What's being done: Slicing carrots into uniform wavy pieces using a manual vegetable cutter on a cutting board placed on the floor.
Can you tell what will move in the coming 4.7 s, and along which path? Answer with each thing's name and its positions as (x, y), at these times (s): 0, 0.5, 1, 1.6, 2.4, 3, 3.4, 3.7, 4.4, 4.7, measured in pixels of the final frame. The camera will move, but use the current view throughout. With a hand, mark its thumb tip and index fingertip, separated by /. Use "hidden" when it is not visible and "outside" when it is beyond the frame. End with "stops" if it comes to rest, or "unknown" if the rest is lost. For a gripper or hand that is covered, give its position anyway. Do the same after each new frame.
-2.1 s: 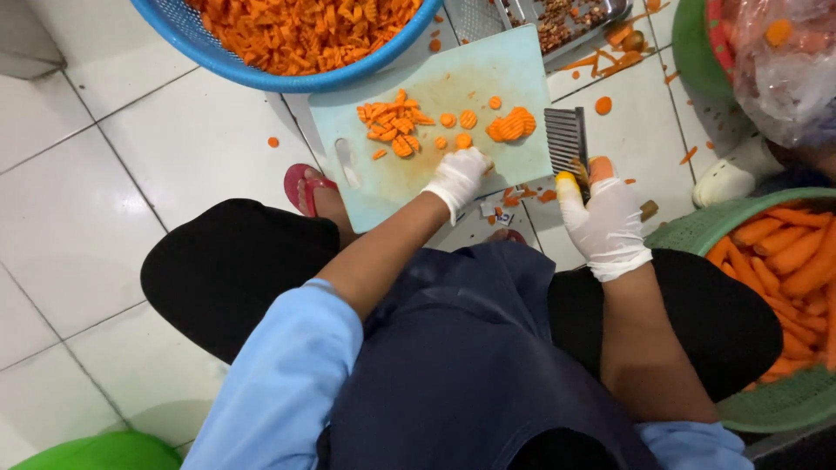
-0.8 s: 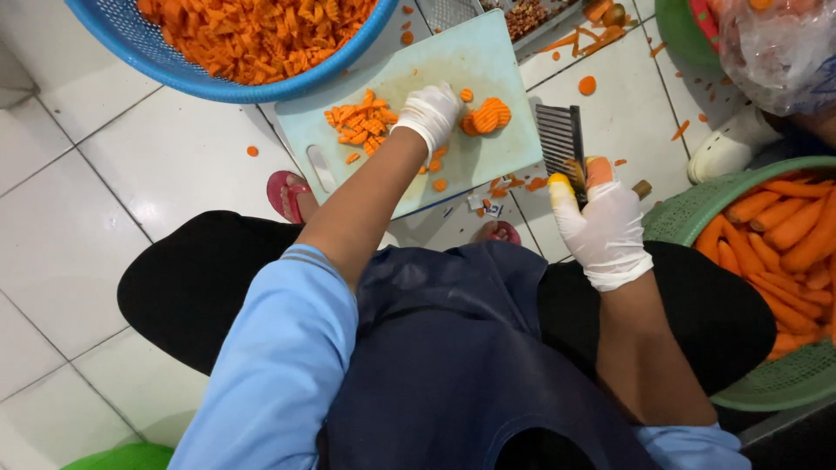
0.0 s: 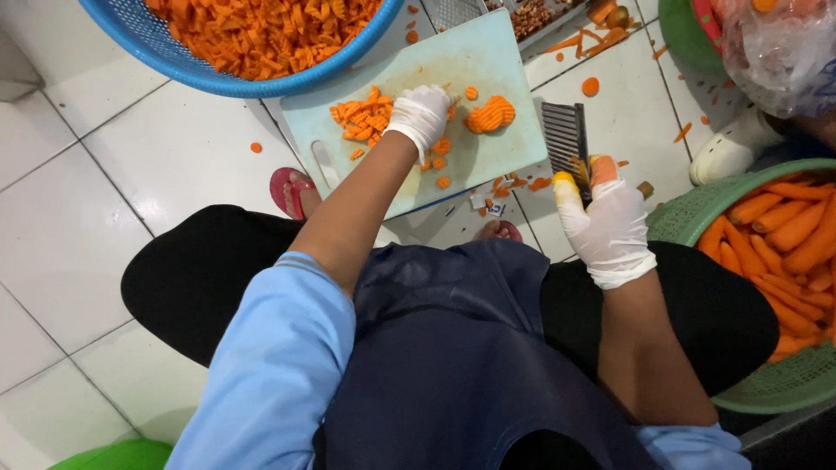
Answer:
wavy-blade vegetable cutter: (564, 137) (563, 140) (559, 143) (559, 144) (559, 145) (556, 150) (556, 151) (540, 142) (474, 107) (465, 110)
stack of small carrot rounds: (438, 99) (424, 133) (409, 144) (427, 132) (439, 133) (444, 98) (450, 104) (450, 104) (461, 119) (461, 121)
left hand: (434, 109)/(438, 110) (421, 133)/(421, 146) (418, 149)/(406, 156) (430, 133)/(426, 139) (443, 124)/(446, 140) (446, 112)/(443, 103) (451, 121)/(462, 112) (447, 111)/(444, 110) (459, 134)/(448, 116) (463, 129)/(453, 115)
right hand: (566, 185)/(582, 173) (552, 185)/(583, 181) (550, 189)/(579, 182) (553, 190)/(577, 186) (552, 190)/(581, 182) (560, 196)/(577, 185) (558, 196)/(575, 186) (544, 186)/(559, 176) (479, 131)/(496, 125) (473, 133)/(491, 128)

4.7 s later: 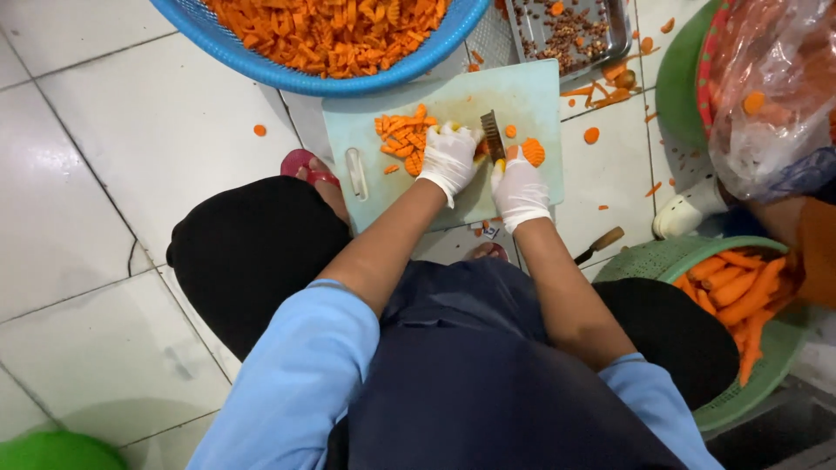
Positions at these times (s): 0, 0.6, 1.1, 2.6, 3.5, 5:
wavy-blade vegetable cutter: (492, 137) (510, 130) (516, 125) (495, 135) (490, 140) (680, 161)
stack of small carrot rounds: (482, 146) (489, 142) (495, 141) (483, 139) (486, 142) (467, 123)
left hand: (483, 154)/(476, 139) (491, 161)/(485, 136) (497, 147)/(494, 143) (483, 158)/(473, 135) (484, 150)/(476, 142) (515, 143)/(520, 139)
right hand: (497, 160)/(513, 159) (511, 153)/(524, 150) (514, 152)/(528, 146) (498, 161)/(514, 156) (489, 162)/(508, 156) (648, 194)/(669, 197)

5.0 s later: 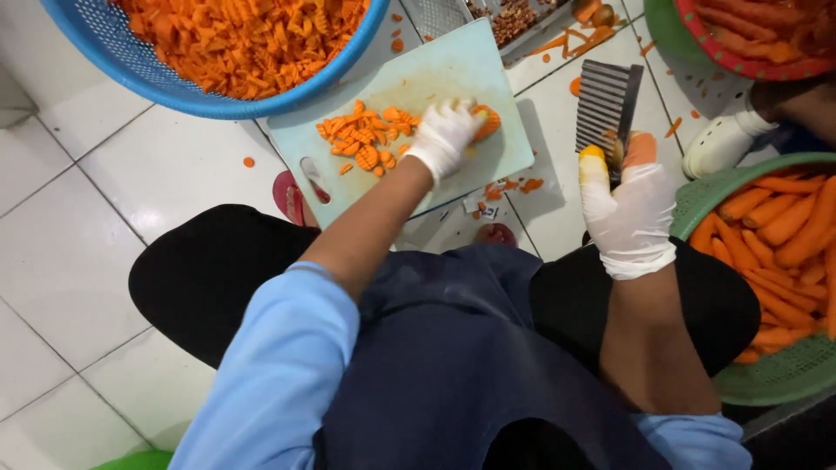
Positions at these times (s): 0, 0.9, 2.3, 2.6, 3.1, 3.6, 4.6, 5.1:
wavy-blade vegetable cutter: (607, 110) (606, 118) (607, 113) (604, 115) (598, 119) (512, 148) (473, 143) (461, 150)
bunch of large wavy carrot slices: (481, 121) (459, 130) (463, 114) (451, 132) (432, 126) (448, 150) (459, 156) (457, 158)
left hand: (476, 123)/(478, 117) (452, 124)/(460, 119) (467, 120)/(468, 109) (453, 125)/(459, 133) (435, 120)/(432, 118) (434, 171)/(419, 152) (457, 160)/(448, 151) (456, 165)/(449, 157)
right hand: (581, 154)/(607, 152) (585, 158)/(613, 152) (589, 162)/(620, 146) (587, 164)/(613, 149) (580, 162)/(610, 151) (512, 178)/(529, 176) (477, 171)/(500, 158) (471, 174)/(490, 165)

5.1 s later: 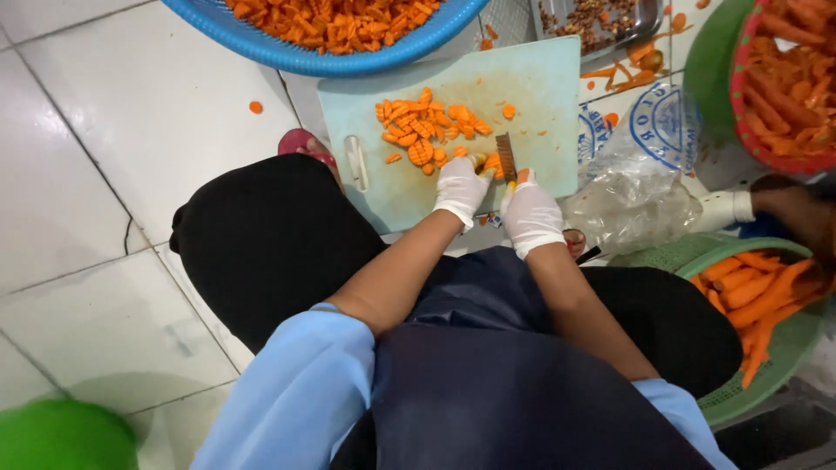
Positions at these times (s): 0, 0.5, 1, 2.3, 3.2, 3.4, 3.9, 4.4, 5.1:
wavy-blade vegetable cutter: (506, 158) (503, 159) (503, 158) (614, 129) outside (653, 113) (476, 147) (506, 152) (820, 376)
light blue cutting board: (452, 133) (452, 133) (452, 133) (481, 146) (524, 82) (508, 154) (455, 162) (456, 165) (445, 157)
bunch of large wavy carrot slices: (494, 164) (497, 166) (502, 163) (530, 170) hidden hidden hidden hidden hidden
stack of small carrot rounds: (465, 121) (465, 121) (465, 121) (487, 128) hidden hidden hidden hidden hidden
pile of chopped carrot strips: (414, 127) (414, 127) (414, 127) (441, 136) hidden hidden hidden hidden hidden
left hand: (494, 171)/(485, 161) (497, 172)/(487, 160) (496, 171)/(487, 160) (383, 135)/(381, 147) (395, 126)/(400, 121) (407, 191)/(403, 180) (364, 184)/(355, 178) (369, 160)/(352, 181) (345, 165)/(320, 161)
right hand: (511, 185)/(528, 180) (501, 184)/(525, 170) (502, 185)/(517, 196) (592, 148)/(602, 134) (690, 35)/(714, 21) (626, 145)/(642, 134) (487, 174)/(490, 163) (511, 175)/(523, 178) (777, 365)/(795, 376)

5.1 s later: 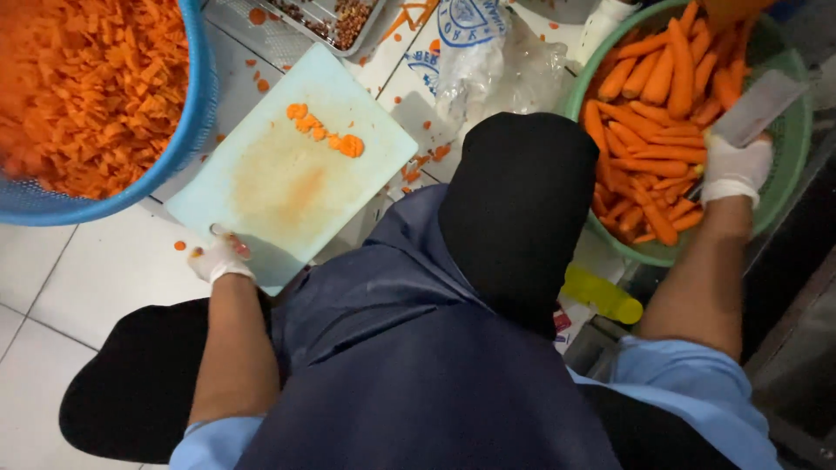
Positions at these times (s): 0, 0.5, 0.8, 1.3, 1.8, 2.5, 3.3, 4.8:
wavy-blade vegetable cutter: (758, 110) (673, 71) (641, 148) (320, 162) (293, 143) (302, 161) (299, 105) (317, 151)
whole peeled carrot: hidden (678, 45) (658, 65) (308, 216) (263, 208) (266, 217) (276, 208) (279, 204)
left hand: (214, 231)/(196, 242) (184, 248)/(136, 237) (196, 241)/(166, 226) (332, 214)/(312, 195) (282, 197)/(254, 194) (270, 201)/(265, 196) (296, 207)/(270, 193) (284, 195)/(280, 189)
right hand: (711, 129)/(738, 127) (671, 88)/(664, 78) (669, 110)/(661, 117) (344, 208)/(356, 180) (316, 164)/(322, 144) (321, 183)/(330, 159) (304, 149)/(326, 103) (333, 172)/(345, 152)

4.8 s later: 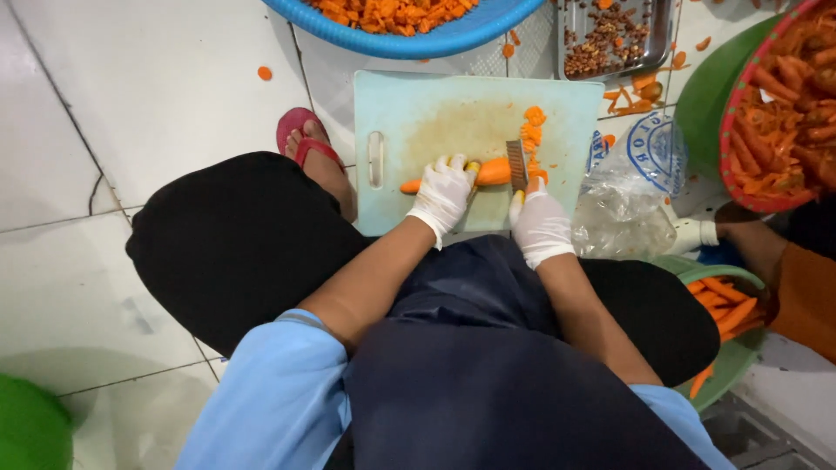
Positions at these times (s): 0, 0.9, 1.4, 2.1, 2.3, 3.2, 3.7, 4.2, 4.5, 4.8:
right hand: (517, 194)/(534, 186) (513, 195)/(530, 191) (524, 193)/(545, 170) (509, 193)/(528, 193) (505, 187)/(525, 179) (509, 190)/(523, 192) (509, 197)/(530, 188) (512, 200)/(532, 191) (507, 198)/(528, 190) (499, 187)/(517, 193)

